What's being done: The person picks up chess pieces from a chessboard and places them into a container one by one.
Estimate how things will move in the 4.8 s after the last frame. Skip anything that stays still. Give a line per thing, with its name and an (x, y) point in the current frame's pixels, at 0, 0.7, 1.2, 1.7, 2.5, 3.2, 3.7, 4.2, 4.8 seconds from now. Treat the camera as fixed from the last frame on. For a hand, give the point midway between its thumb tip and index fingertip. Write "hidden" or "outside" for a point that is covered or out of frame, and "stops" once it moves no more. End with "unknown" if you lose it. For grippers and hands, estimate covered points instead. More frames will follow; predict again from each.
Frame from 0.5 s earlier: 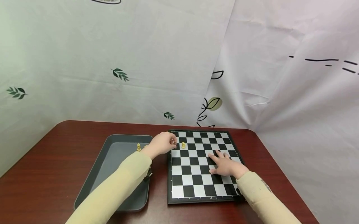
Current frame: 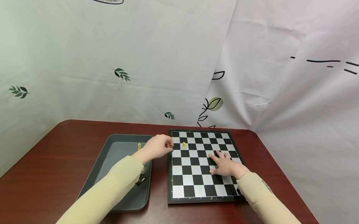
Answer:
dark brown chess pawn: (171, 146) (158, 145) (145, 142) (134, 142) (129, 145) (132, 147) stops
left hand: (169, 151) (156, 149) (144, 145) (131, 146) (126, 148) stops

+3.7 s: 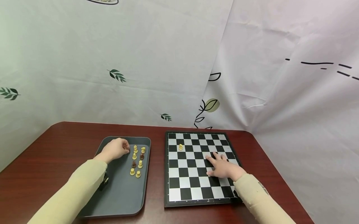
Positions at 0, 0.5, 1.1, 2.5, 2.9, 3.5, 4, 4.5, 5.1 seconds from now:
left hand: (123, 153) (123, 153) (122, 153) (130, 151) (136, 151) (148, 149) (161, 148) (173, 148) (177, 146)

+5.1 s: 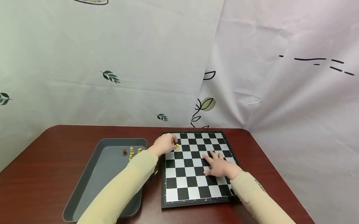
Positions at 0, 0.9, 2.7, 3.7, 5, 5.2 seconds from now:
cream chess pawn: (177, 147) (177, 147) (177, 146) (176, 151) (144, 150) (139, 150)
left hand: (174, 146) (174, 149) (174, 149) (173, 154) (141, 154) (134, 154)

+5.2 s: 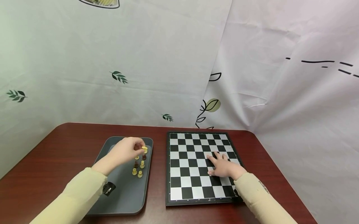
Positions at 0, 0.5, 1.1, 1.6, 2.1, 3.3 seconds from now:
cream chess pawn: (145, 149) (136, 150) (132, 153) (131, 155) (130, 156) hidden
left hand: (140, 152) (131, 154) (128, 157) (126, 158) (125, 159) unknown

